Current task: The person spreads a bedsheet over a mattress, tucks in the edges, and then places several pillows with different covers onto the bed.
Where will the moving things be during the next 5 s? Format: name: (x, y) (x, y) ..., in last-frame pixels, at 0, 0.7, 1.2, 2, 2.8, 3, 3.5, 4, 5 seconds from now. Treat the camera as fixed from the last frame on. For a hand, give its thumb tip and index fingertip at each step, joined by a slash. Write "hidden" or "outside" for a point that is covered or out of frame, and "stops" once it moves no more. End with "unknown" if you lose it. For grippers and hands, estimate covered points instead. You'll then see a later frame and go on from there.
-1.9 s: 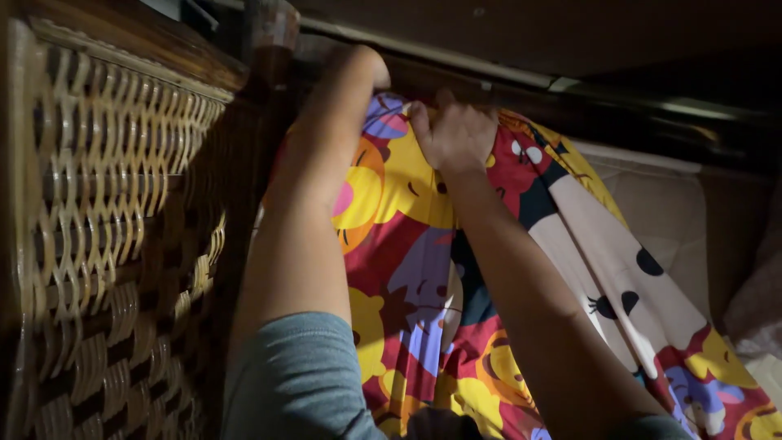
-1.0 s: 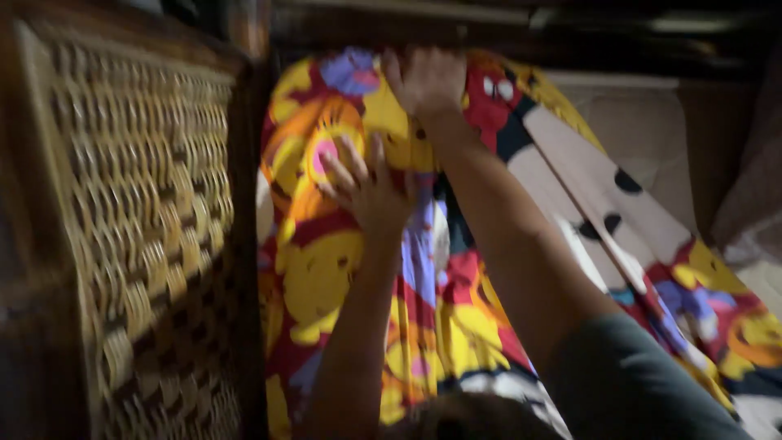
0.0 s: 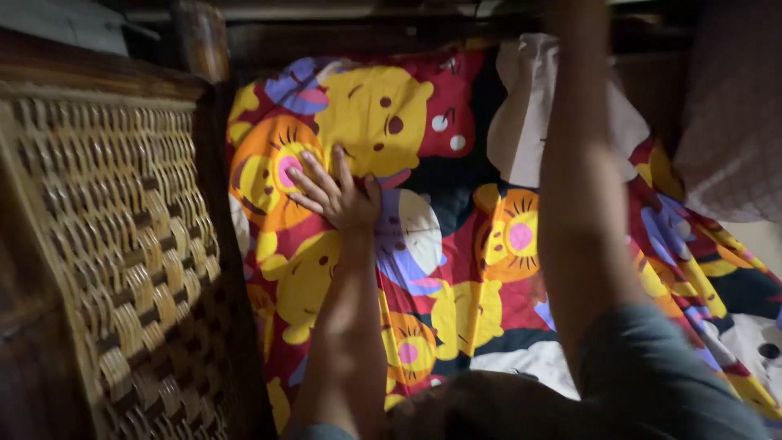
red cartoon-print bedsheet: (489, 269) (526, 276) (526, 276) (526, 276) (526, 276) (526, 276) (526, 276) (526, 276) outside
left hand: (369, 179)/(337, 153) (369, 170)/(339, 142) (300, 153)/(265, 132) (362, 364)/(349, 339) (357, 356)/(339, 334) (351, 395)/(329, 385) outside outside outside
right hand: (526, 37)/(533, 36) (434, 300)/(463, 268) (423, 278)/(450, 249) (422, 275)/(450, 249) (463, 389)/(487, 371) (457, 384)/(487, 364) (466, 372)/(494, 355) (456, 405)/(486, 391) outside

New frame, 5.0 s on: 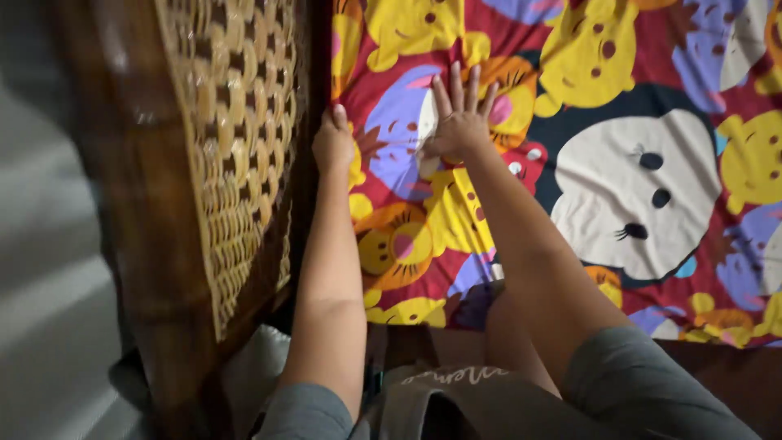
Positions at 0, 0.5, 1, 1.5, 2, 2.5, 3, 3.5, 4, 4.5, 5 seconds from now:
red cartoon-print bedsheet: (574, 147) outside stops
left hand: (342, 108)/(330, 104) (415, 229)/(402, 196) (453, 299)/(444, 259) (662, 357)/(688, 321) outside outside outside outside outside outside outside
right hand: (420, 150)/(438, 78) (476, 244)/(513, 212) (506, 337)/(505, 300) (706, 425)/(727, 403) outside outside outside outside outside outside outside

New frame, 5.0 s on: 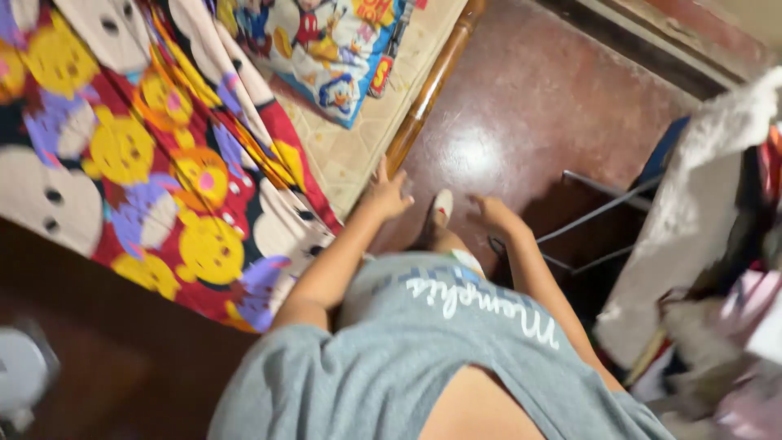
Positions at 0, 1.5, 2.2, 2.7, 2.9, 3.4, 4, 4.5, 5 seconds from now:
blue Mickey pillow stacked with gray pillow: (324, 43) (328, 21) (307, 20) (154, 85) (114, 153) (162, 182) stops
left hand: (410, 196)/(403, 166) (361, 97)/(350, 113) (355, 111)/(374, 102) (216, 181)/(210, 180) (170, 233)/(165, 236) (238, 211)/(241, 233) outside outside outside
right hand: (469, 218)/(468, 195) outside outside (178, 17)/outside (144, 87)/(113, 73) (298, 137)/(295, 141) outside outside outside

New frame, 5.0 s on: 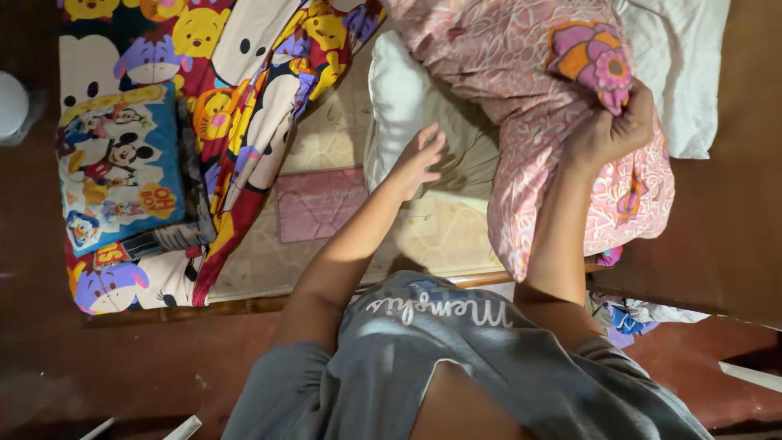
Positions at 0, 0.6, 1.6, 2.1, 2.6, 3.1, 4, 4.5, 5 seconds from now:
pink floral pillow: (562, 98) (325, 89) (89, 42) (132, 65) stops
pale yellow pillow: (434, 128) (434, 128) (434, 128) (434, 128) (462, 111) (454, 111) (385, 148) (257, 80) outside
left hand: (440, 135)/(434, 128) (292, 122)/(306, 106) (160, 79)/(165, 72) (331, 131)/(329, 127) (414, 170)/(398, 155) (399, 170)/(396, 152) (239, 161)/(250, 161) (154, 203)/(156, 188) outside
right hand: (610, 106)/(608, 89) (311, 155)/(319, 136) (199, 67)/(180, 44) (340, 176)/(337, 168) (441, 173)/(475, 161) (401, 122)/(399, 111) (486, 159)/(469, 152) (347, 63)/(347, 44) outside

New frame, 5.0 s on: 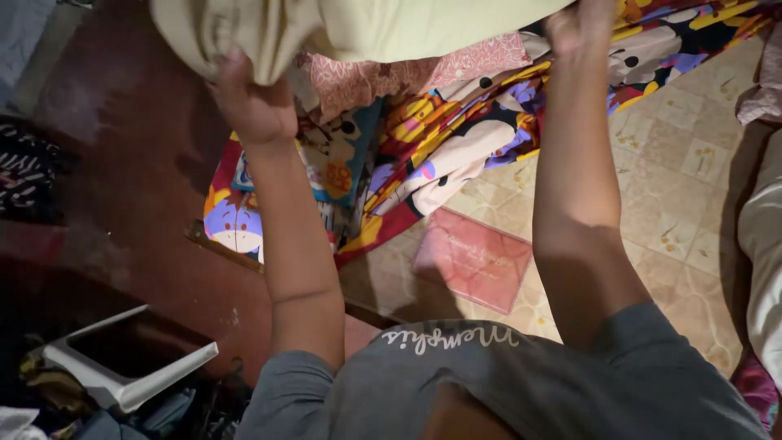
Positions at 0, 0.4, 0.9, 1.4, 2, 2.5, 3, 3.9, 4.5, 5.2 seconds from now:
red cartoon-print bedsheet: (477, 116) (477, 116) (477, 116) (420, 174) (447, 211) (464, 252) (494, 271) (570, 310) (603, 328) (666, 360)
pale yellow pillow: (379, 18) (351, 42) (332, 99) stops
left hand: (238, 58)/(227, 19) (336, 88)/(328, 81) (387, 186)/(369, 176) (412, 258)/(415, 255) (433, 342)/(430, 332) (475, 397)/(473, 389) (525, 371)/(530, 368) (541, 386)/(534, 386) (569, 401)/(563, 401) (587, 421)/(581, 415)
right hand: outside (479, 119)/(474, 123) (448, 194)/(450, 192) (448, 216)/(440, 217) (580, 267)/(561, 253) (596, 378)/(582, 363) (649, 397)/(640, 376) (711, 425)/(708, 408) (705, 405)/(690, 389) (742, 431)/(716, 409)

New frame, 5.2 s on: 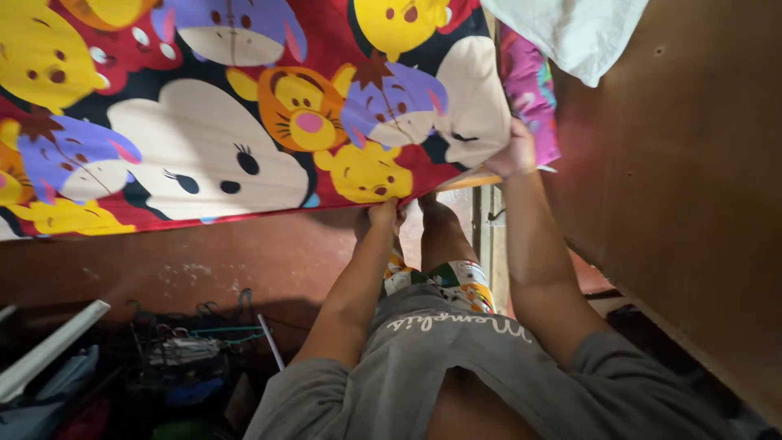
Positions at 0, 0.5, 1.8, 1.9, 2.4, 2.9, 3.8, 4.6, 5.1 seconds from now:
red cartoon-print bedsheet: (244, 92) (282, 87) outside stops
white pillow: (574, 31) (574, 31) (574, 31) outside outside outside outside outside outside
left hand: (397, 196)/(393, 193) (425, 197)/(420, 194) (397, 189)/(398, 197) (388, 168)/(388, 175) (355, 95)/(361, 102) (126, 62)/(176, 59) outside outside outside
right hand: (504, 119)/(478, 108) (502, 127)/(499, 125) (524, 68)/(547, 67) (533, 3)/outside outside (344, 194)/(332, 177) (291, 6)/outside outside outside

